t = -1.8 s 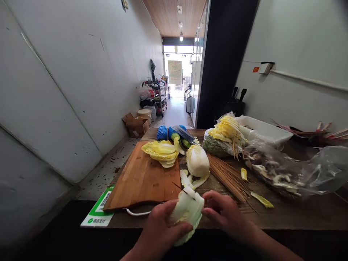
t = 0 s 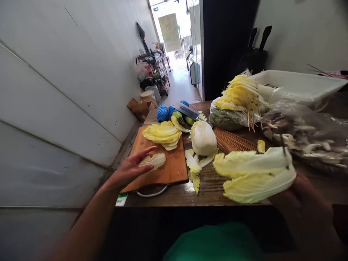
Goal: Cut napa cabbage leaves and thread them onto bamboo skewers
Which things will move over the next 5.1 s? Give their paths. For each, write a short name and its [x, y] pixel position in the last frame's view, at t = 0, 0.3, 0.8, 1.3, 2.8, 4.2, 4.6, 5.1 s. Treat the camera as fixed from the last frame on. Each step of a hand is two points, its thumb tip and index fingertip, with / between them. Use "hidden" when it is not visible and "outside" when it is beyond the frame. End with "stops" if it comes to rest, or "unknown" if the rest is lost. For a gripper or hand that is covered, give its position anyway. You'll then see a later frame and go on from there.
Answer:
bamboo skewer with cabbage leaves: [258, 176] [263, 173] [234, 180] [234, 179] [204, 204] [209, 212] [201, 209] [212, 197]
narrow white-stemmed cabbage leaf: [190, 159] [190, 159] hidden hidden [175, 170] [168, 176] [171, 189] [186, 205]
left hand: [154, 165]/[156, 147] [147, 161]/[146, 151] [187, 159]/[194, 159] [193, 155]/[196, 155] [172, 173]/[175, 170] [162, 184]/[162, 170] [167, 176]/[169, 170] [188, 181]/[190, 180]
right hand: [292, 177]/[286, 189] [291, 177]/[297, 197] [256, 183]/[255, 189] [254, 180]/[253, 186] [219, 199]/[216, 205] [224, 206]/[221, 215] [216, 210]/[217, 218] [227, 205]/[221, 204]

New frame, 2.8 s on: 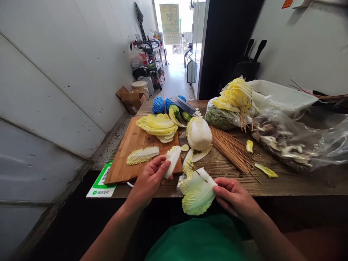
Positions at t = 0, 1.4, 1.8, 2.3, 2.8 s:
bamboo skewer with cabbage leaves: [198, 193] [204, 199] [198, 196] [208, 186] [242, 185]
narrow white-stemmed cabbage leaf: [172, 160] [166, 165] [169, 177] [183, 193] [189, 164]
left hand: [170, 162]/[171, 160] [159, 172]/[159, 159] [166, 164]/[167, 159] [187, 170]/[188, 170] [186, 157]/[181, 142]
right hand: [214, 188]/[209, 194] [219, 194]/[214, 202] [213, 196]/[211, 205] [222, 192]/[215, 193] [260, 197]/[251, 189]

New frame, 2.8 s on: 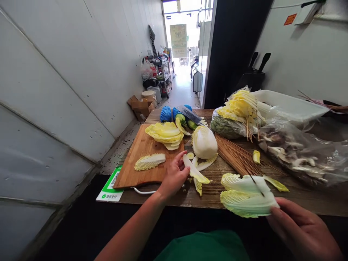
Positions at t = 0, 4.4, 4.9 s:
bamboo skewer with cabbage leaves: [249, 196] [242, 178] [245, 178]
narrow white-stemmed cabbage leaf: [195, 171] [192, 156] [192, 156]
left hand: [191, 165]/[187, 150] [182, 138]/[185, 139] [184, 156]/[188, 160]
right hand: [268, 210]/[259, 201] [255, 180]/[250, 180] [260, 183]/[254, 180]

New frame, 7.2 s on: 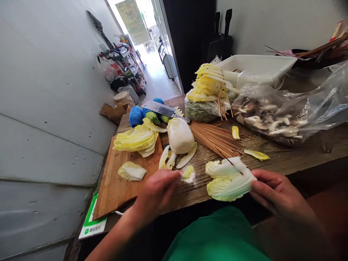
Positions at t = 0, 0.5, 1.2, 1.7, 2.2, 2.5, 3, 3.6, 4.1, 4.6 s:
bamboo skewer with cabbage leaves: [231, 179] [231, 179] [233, 181] [233, 183] [212, 184] [191, 192] [193, 191] [200, 220] stops
curved narrow cabbage leaf: [187, 157] [187, 157] [187, 157] [173, 158] [150, 191] [174, 182] [170, 174] [165, 191] stops
ragged yellow cabbage leaf strip: [186, 173] [163, 172] [167, 166] stops
left hand: [174, 177]/[180, 171] [162, 170]/[165, 171] [178, 172]/[184, 166] [156, 177]/[164, 171] [141, 175]/[143, 174] [172, 166]/[174, 165] [177, 168]/[182, 165] [168, 181]/[175, 182] [169, 183]/[177, 185] [170, 186]/[177, 186]
right hand: [248, 182]/[240, 183] [249, 183]/[241, 182] [251, 183]/[243, 184] [252, 185]/[243, 186] [225, 183]/[222, 188] [201, 178]/[202, 186] [205, 173]/[209, 180] [214, 204]/[207, 210] [212, 203]/[204, 209] [213, 205]/[206, 212]

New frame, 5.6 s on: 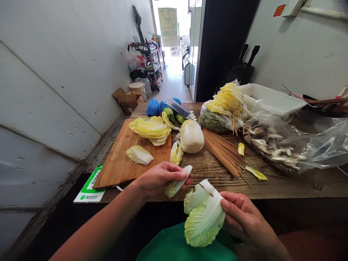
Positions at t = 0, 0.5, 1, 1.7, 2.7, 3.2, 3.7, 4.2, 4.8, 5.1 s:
bamboo skewer with cabbage leaves: [204, 214] [203, 220] [199, 204] [204, 235] [207, 243] [203, 227] [201, 214] [202, 217] [210, 193] [207, 193]
narrow white-stemmed cabbage leaf: [173, 151] [173, 151] [173, 151] [173, 151] [173, 151] [173, 151] [173, 151] [173, 151] [174, 146] [170, 135]
curved narrow cabbage leaf: [178, 182] [179, 183] [180, 191] [176, 208] [181, 212] [183, 206] [181, 195] [184, 197] [195, 178] [193, 178]
left hand: [188, 178]/[189, 182] [188, 178]/[192, 181] [188, 186]/[191, 193] [183, 202]/[187, 207] [189, 205]/[194, 214] [190, 200]/[193, 206] [186, 188]/[192, 186] [191, 192]/[196, 195] [180, 152]/[174, 141] [166, 143]/[167, 134]
right hand: [220, 200]/[212, 208] [221, 205]/[208, 213] [204, 207]/[204, 211] [197, 210]/[185, 207] [195, 208]/[194, 214] [200, 198]/[196, 196] [207, 204]/[202, 209] [207, 204]/[202, 206] [223, 185]/[216, 184] [220, 186]/[213, 183]

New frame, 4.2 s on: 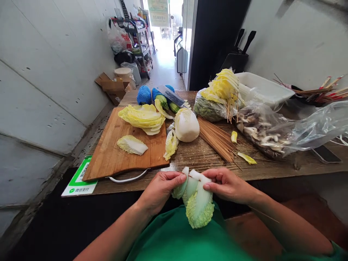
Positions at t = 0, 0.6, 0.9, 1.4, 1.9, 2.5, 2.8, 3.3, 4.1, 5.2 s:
bamboo skewer with cabbage leaves: [199, 199] [205, 178] [203, 178] [198, 179] [196, 181] [195, 182] [198, 184] [198, 184] [197, 183] [183, 130]
narrow white-stemmed cabbage leaf: [169, 140] [169, 135] [164, 123] [147, 144] [148, 142] [161, 134] [173, 134] [173, 134] [173, 134] hidden
curved narrow cabbage leaf: [181, 183] [191, 165] [189, 166] [184, 166] [182, 168] [181, 168] [185, 170] [184, 170] [183, 170] hidden
ragged yellow cabbage leaf strip: [171, 148] [171, 148] [171, 148] [171, 148] [171, 148] [171, 148] [174, 147] [163, 149] [157, 147] [153, 149]
left hand: [188, 178]/[192, 180] [175, 141]/[168, 131] [160, 132]/[161, 123] [143, 146]/[139, 132] [148, 147]/[152, 146] [162, 134]/[162, 128] [175, 149]/[169, 145] [160, 145]/[156, 138] [151, 151]/[150, 142] [166, 134]/[167, 130]
right hand: [203, 188]/[198, 190] [218, 170]/[211, 169] [215, 170]/[208, 169] [209, 171]/[202, 169] [207, 172]/[201, 171] [206, 173]/[200, 172] [211, 174]/[203, 174] [211, 175]/[203, 175] [210, 174]/[202, 174] [197, 132]/[190, 127]

